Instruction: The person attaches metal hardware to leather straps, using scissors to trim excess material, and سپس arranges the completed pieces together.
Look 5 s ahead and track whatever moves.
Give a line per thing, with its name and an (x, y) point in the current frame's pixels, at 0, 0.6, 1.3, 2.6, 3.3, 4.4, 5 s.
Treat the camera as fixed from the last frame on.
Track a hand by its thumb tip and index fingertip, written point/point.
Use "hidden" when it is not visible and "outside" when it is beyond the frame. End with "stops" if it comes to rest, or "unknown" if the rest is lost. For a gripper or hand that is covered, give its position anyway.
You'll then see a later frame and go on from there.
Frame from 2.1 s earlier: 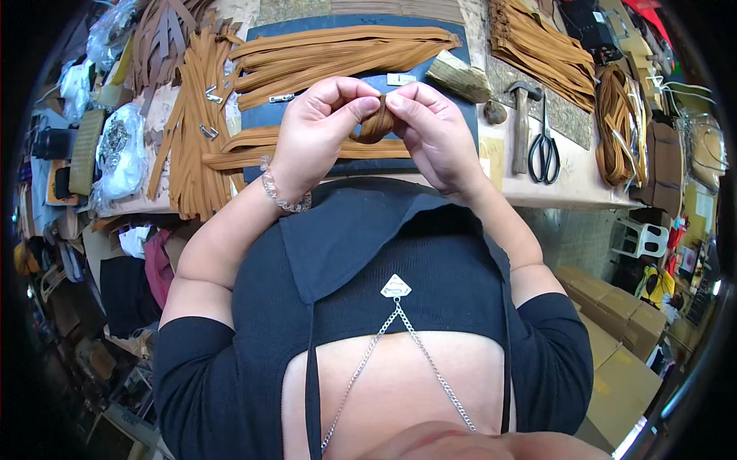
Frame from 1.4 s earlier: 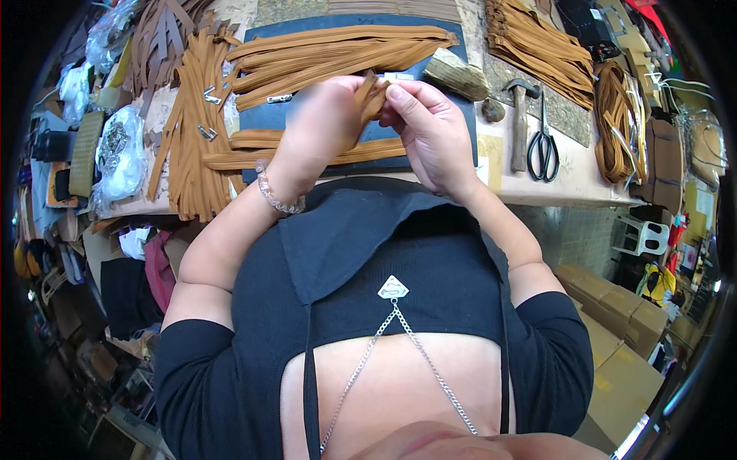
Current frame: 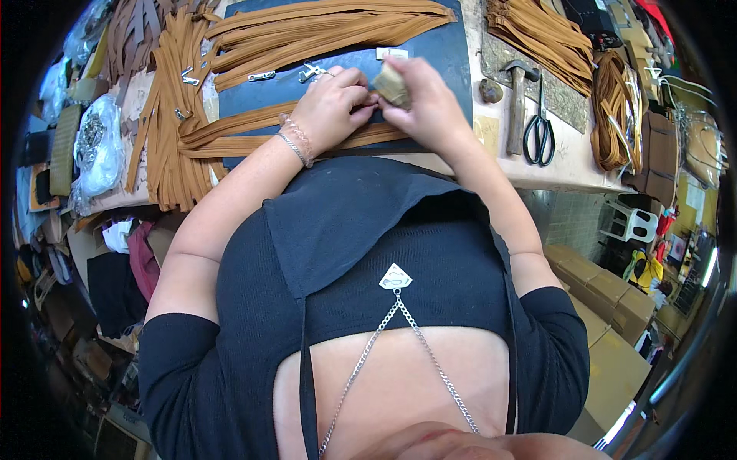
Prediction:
wedge-shaped beige stone: (391, 85) (398, 94) (414, 79) (400, 93) (411, 106) (414, 95) (397, 94)
right hand: (392, 103)/(394, 59) (394, 109)/(393, 69) (399, 101)/(404, 58) (396, 112)/(400, 68) (404, 124)/(403, 82) (402, 113)/(407, 68) (394, 112)/(396, 69)

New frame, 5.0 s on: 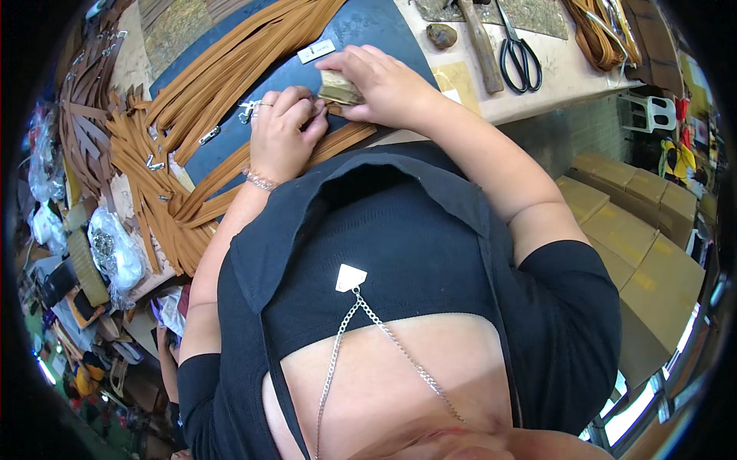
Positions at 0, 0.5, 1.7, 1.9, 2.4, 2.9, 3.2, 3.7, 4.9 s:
tan zipper tape: (240, 162) (240, 162) (238, 161) (239, 161) (240, 159) (240, 159) (240, 159) (240, 159) (309, 110)
wedge-shaped beige stone: (340, 87) (348, 87) (333, 90) (350, 86) (360, 79) (349, 94) (358, 82) (359, 85) outside
left hand: (323, 111)/(315, 111) (322, 111)/(314, 111) (320, 112)/(313, 110) (322, 112)/(314, 110) (321, 111)/(313, 111) (324, 109)/(316, 110) (322, 109)/(314, 112) (323, 108)/(313, 111) (302, 97)/(300, 85)
right hand: (348, 103)/(326, 63) (357, 105)/(327, 67) (342, 106)/(316, 66) (357, 102)/(331, 63) (365, 97)/(340, 57) (361, 110)/(333, 72) (365, 103)/(338, 59) (366, 105)/(342, 65) (402, 11)/outside

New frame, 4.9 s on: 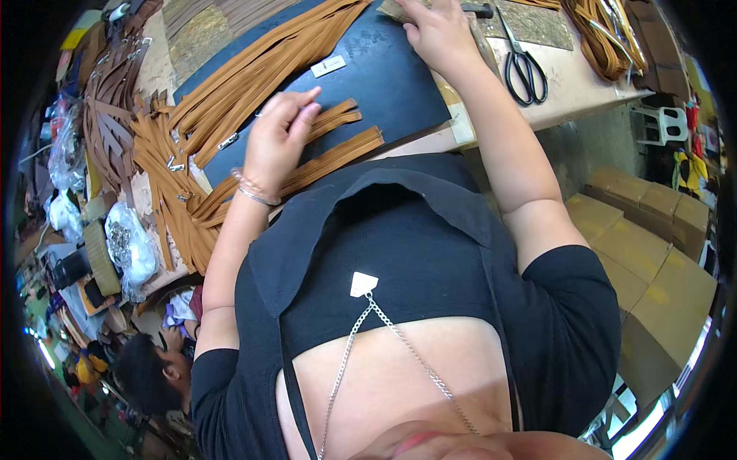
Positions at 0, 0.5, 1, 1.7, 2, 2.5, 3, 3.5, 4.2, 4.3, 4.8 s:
tan zipper tape: (320, 122) (320, 122) (246, 168) (556, 193) (351, 105) (336, 99) (358, 115) (368, 118) (377, 114) stops
wedge-shaped beige stone: (403, 10) (425, 8) stops
metal zipper slider: hidden hidden hidden (297, 106) (320, 116) (333, 124) (319, 115) (326, 123) (332, 125) (335, 121) (343, 124)
left hand: (314, 109)/(312, 99) (275, 119)/(266, 116) (341, 106)/(344, 91) (298, 111)/(291, 98) (313, 113)/(318, 119) (326, 127)/(336, 132) (308, 126)/(315, 118) (315, 133)/(317, 126) (326, 132)/(326, 125) (328, 128)/(331, 124) (327, 118)/(338, 127)
right hand: (406, 28)/outside (365, 75)/(362, 58) (369, 82)/(366, 74) (621, 125)/(612, 87) (355, 131)/(347, 113) (346, 128)/(337, 119) (351, 128)/(339, 117) (354, 135)/(339, 126) (355, 130)/(343, 125) (354, 130)/(345, 122) (355, 136)/(348, 117)

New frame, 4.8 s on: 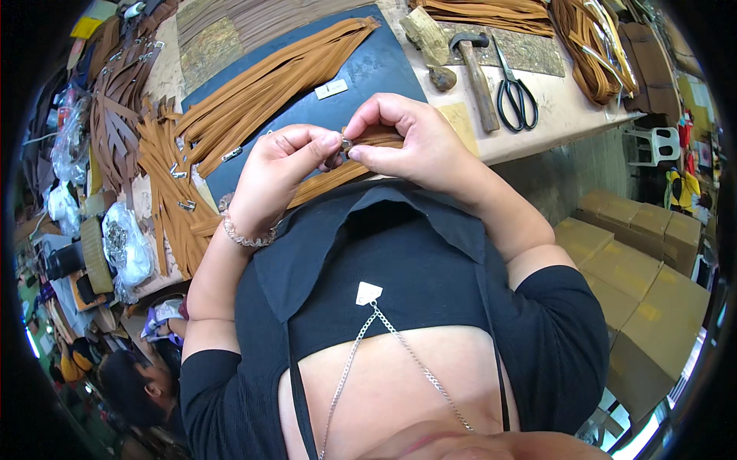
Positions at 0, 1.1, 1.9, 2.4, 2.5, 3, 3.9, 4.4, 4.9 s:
tan zipper tape: (380, 138) (383, 142) (444, 127) (464, 130) (462, 130) (466, 132) (451, 121) (450, 124) (447, 132)
metal zipper slider: (344, 145) (351, 150) (407, 120) (431, 120) (433, 121) (444, 117) (445, 123) (436, 119) (430, 132)
left hand: (330, 139)/(340, 147) (336, 142)/(345, 154) (394, 111)/(397, 124) (422, 107)/(425, 123) (422, 106)/(425, 124) (432, 106)/(432, 125) (436, 113)/(432, 130) (429, 110)/(426, 125) (424, 126)/(425, 128)
right hand: (356, 158)/(351, 139) (362, 163)/(351, 143) (422, 141)/(417, 112) (441, 139)/(443, 123) (440, 141)/(444, 124) (444, 135)/(454, 128) (443, 133)/(451, 131) (444, 134)/(458, 118) (445, 145)/(464, 133)

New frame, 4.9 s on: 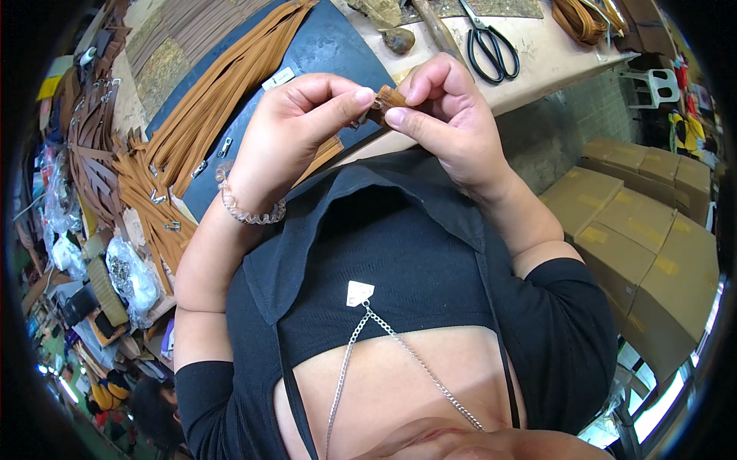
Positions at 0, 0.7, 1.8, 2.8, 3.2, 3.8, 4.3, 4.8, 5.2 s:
tan zipper tape: (393, 101) (399, 102) (423, 101) (413, 108) (401, 98) (431, 127) (427, 137) (425, 141) (411, 131)
metal zipper slider: (375, 105) (379, 105) (412, 106) (398, 113) (393, 105) (419, 121) (415, 137) (407, 127) (410, 139)
left hand: (364, 100)/(370, 101) (363, 101)/(371, 104) (399, 120)/(404, 89) (389, 120)/(384, 105) (384, 113)/(378, 99) (382, 127)/(401, 108) (394, 133)/(391, 118) (388, 128)/(382, 120) (395, 125)/(392, 123)
right hand: (393, 116)/(415, 98) (398, 123)/(426, 112) (409, 117)/(434, 102) (419, 126)/(433, 131) (412, 120)/(425, 123) (427, 122)/(438, 86) (425, 132)/(417, 116) (416, 125)/(409, 113) (420, 127)/(408, 125)

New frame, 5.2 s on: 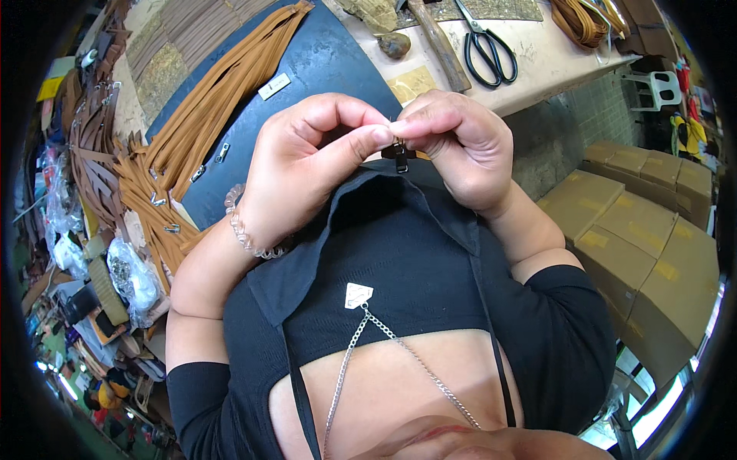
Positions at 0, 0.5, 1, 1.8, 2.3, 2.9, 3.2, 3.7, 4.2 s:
tan zipper tape: (401, 141) (390, 140) (400, 159) (388, 144) (390, 135) (386, 119) (384, 111) (391, 123) (390, 125)
metal zipper slider: (400, 149) (395, 149) (396, 164) (383, 149) (384, 142) (380, 130) (377, 125) (374, 137) (377, 139)
left hand: (384, 135)/(383, 133) (376, 159)/(390, 119) (365, 169)/(382, 147) (344, 146)/(375, 127) (366, 151)/(374, 126) (369, 165)/(364, 147) (366, 135)/(359, 122) (364, 136)/(366, 120) (346, 112)/(349, 102)
right hand: (411, 137)/(397, 136) (410, 148)/(409, 131) (411, 167)/(412, 158) (408, 137)/(400, 137) (398, 138)/(407, 133) (402, 160)/(389, 151) (386, 150)/(391, 79) (393, 139)/(423, 122) (396, 137)/(417, 124)

